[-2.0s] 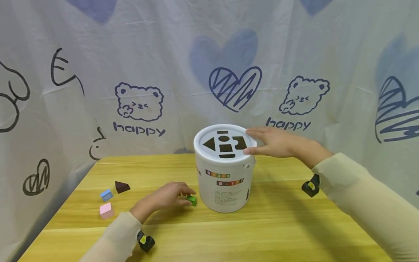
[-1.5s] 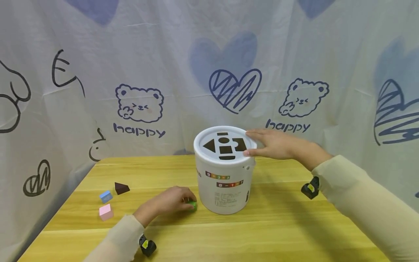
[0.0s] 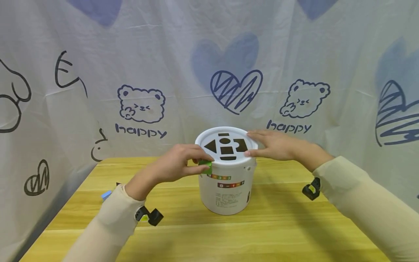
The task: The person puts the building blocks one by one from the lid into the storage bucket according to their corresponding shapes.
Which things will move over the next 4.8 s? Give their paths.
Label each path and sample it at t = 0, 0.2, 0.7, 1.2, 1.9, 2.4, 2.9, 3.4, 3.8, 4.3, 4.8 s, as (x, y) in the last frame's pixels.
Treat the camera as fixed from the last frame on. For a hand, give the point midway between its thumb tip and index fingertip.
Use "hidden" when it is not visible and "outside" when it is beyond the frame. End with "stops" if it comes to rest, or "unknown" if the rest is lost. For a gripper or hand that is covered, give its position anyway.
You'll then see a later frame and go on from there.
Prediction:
green block: (207, 168) (209, 157) (213, 141) (220, 130) (221, 123) (223, 130) (224, 133) hidden hidden hidden hidden
left hand: (210, 165) (212, 155) (216, 138) (222, 127) (224, 121) (225, 127) (225, 131) (224, 129) (217, 128) (198, 131) (180, 138)

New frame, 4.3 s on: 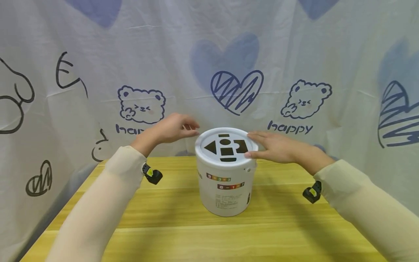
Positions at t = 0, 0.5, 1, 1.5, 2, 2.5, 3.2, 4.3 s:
pink cube block: (107, 212) (107, 212) (107, 212) (107, 212) (107, 212) (107, 212) (110, 213) (133, 191)
left hand: (198, 132) (179, 139) (162, 154) (142, 176) (127, 193) (120, 203) (119, 206) (142, 185)

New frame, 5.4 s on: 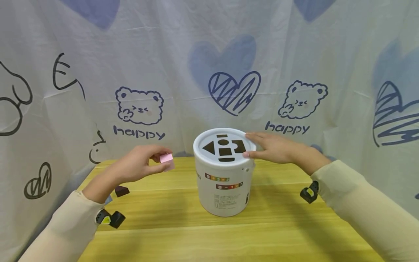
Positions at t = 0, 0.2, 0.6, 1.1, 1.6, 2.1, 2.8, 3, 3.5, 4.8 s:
pink cube block: (167, 162) (176, 157) (194, 148) (213, 142) (223, 143) (226, 148) hidden hidden hidden hidden
left hand: (173, 159) (182, 156) (197, 147) (215, 141) (224, 142) (228, 147) (221, 147) (213, 144) (195, 144) (145, 161)

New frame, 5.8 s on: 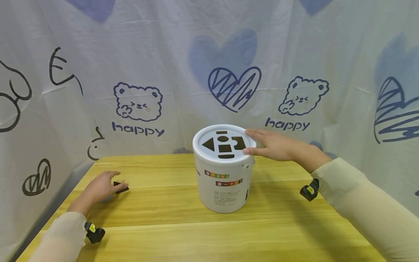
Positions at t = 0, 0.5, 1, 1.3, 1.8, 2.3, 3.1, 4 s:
dark brown triangular block: (121, 187) (120, 186) (119, 186) (120, 186) (120, 185) (126, 179) (143, 164) (173, 136)
left hand: (127, 177) (128, 180) (127, 181) (130, 181) (132, 179) (136, 173) (153, 162) (179, 137)

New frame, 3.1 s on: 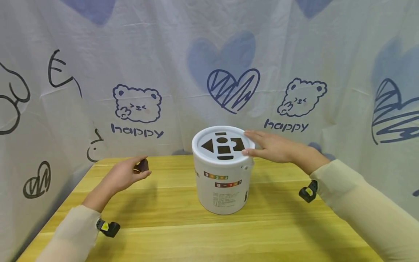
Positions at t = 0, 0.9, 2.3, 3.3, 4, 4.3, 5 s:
dark brown triangular block: (142, 166) (171, 138) (207, 137) hidden hidden hidden hidden
left hand: (152, 163) (178, 138) (213, 139) (201, 137) (158, 145) (143, 153) (118, 174)

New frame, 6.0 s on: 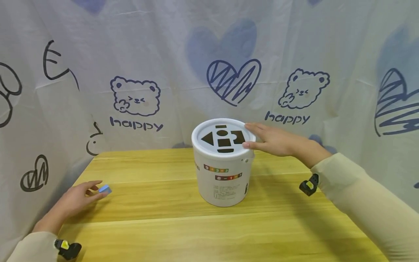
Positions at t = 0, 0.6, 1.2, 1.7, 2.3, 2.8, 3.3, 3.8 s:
blue block: (105, 191) (106, 191) (112, 188) (126, 171) (148, 150) (169, 136) (191, 129) (205, 119)
left hand: (109, 184) (113, 185) (120, 180) (132, 165) (154, 146) (174, 132) (195, 127) (209, 118)

